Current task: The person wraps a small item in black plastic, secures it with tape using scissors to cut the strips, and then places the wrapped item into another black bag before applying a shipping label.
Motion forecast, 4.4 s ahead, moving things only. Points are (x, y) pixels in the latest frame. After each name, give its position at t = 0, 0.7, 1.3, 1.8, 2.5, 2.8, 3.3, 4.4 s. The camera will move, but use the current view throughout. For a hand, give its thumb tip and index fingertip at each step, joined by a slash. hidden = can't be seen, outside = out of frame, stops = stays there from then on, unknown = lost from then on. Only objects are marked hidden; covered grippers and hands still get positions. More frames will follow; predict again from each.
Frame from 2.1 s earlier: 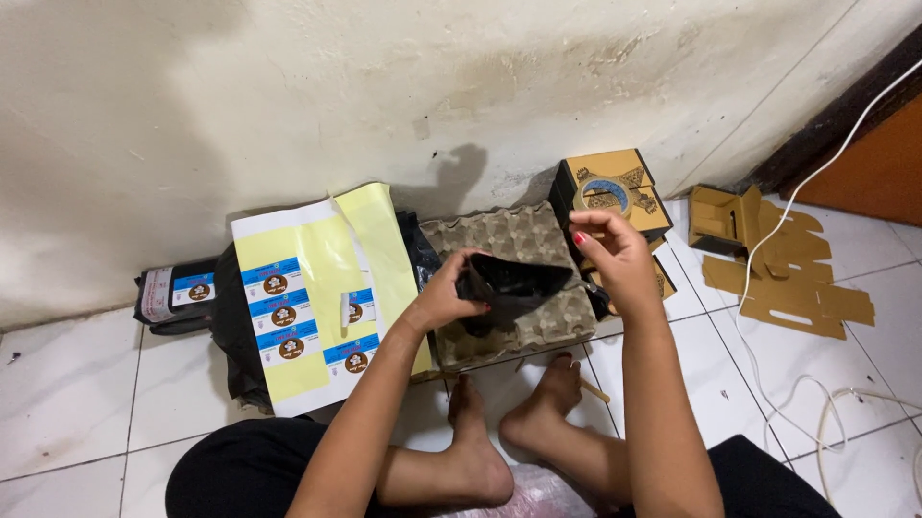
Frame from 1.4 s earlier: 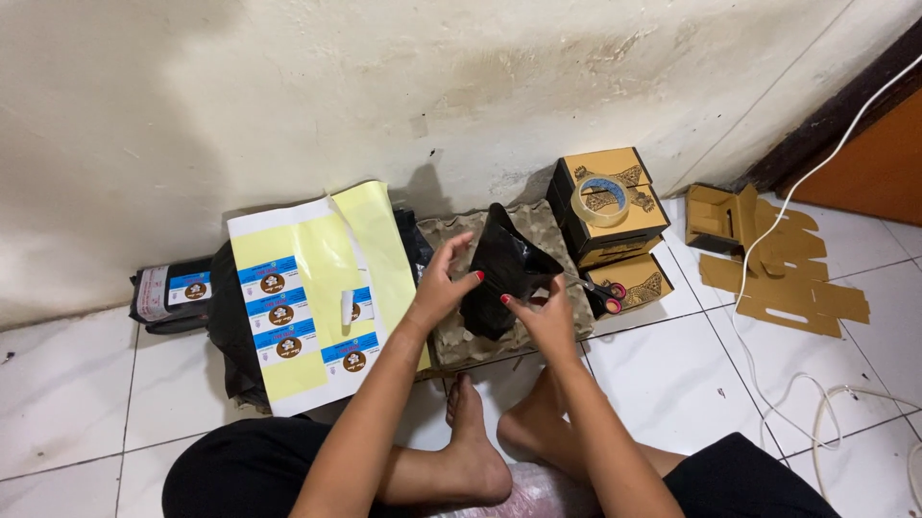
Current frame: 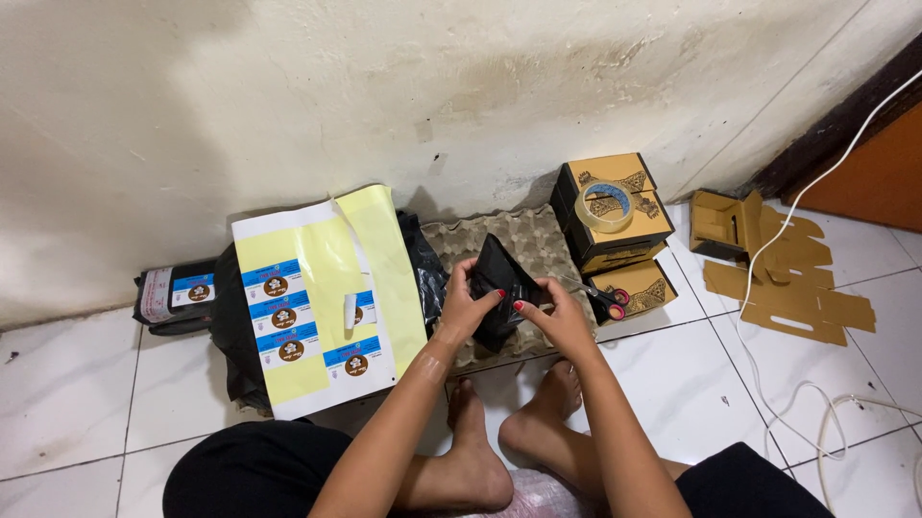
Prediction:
left hand: (504, 293)/(481, 263) (504, 298)/(474, 262) (501, 291)/(477, 280) (487, 277)/(481, 261) (496, 281)/(494, 279) (504, 304)/(479, 275) (469, 311)/(475, 287) (483, 328)/(490, 307)
right hand: (517, 306)/(530, 289) (505, 298)/(524, 282) (502, 294)/(526, 287) (497, 298)/(525, 274) (503, 295)/(533, 270) (510, 289)/(535, 279) (520, 337)/(527, 298) (522, 317)/(525, 298)

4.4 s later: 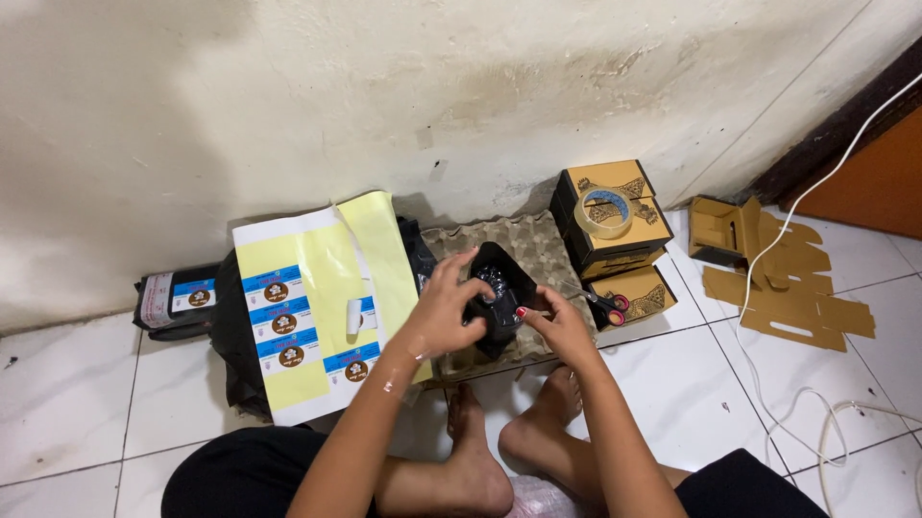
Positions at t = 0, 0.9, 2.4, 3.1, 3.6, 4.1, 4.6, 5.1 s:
left hand: (481, 322)/(488, 301) (481, 291)/(460, 239) (493, 321)/(509, 281) (506, 294)/(502, 281) (514, 286)/(512, 263) (504, 295)/(484, 256) (499, 296)/(480, 262) (488, 283)/(484, 272)
right hand: (520, 312)/(522, 294) (499, 293)/(514, 275) (518, 293)/(528, 273) (503, 319)/(532, 274) (515, 321)/(520, 255) (506, 312)/(508, 245) (499, 301)/(509, 259) (503, 290)/(507, 269)

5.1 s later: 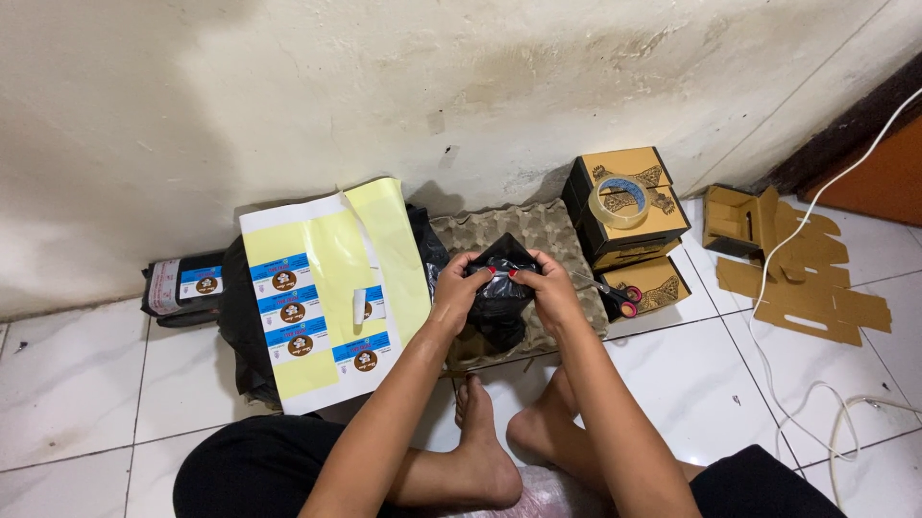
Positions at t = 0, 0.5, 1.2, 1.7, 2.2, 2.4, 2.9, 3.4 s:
left hand: (495, 272)/(491, 260) (486, 275)/(490, 271) (493, 288)/(510, 277) (503, 292)/(503, 282) (502, 284)/(503, 283) (500, 282)/(501, 280) (494, 279)/(507, 257) (490, 267)/(497, 273)
right hand: (510, 279)/(515, 258) (516, 282)/(514, 269) (518, 285)/(514, 285) (514, 283)/(512, 286) (514, 275)/(512, 258) (520, 278)/(512, 265) (520, 275)/(514, 268) (516, 274)/(515, 275)

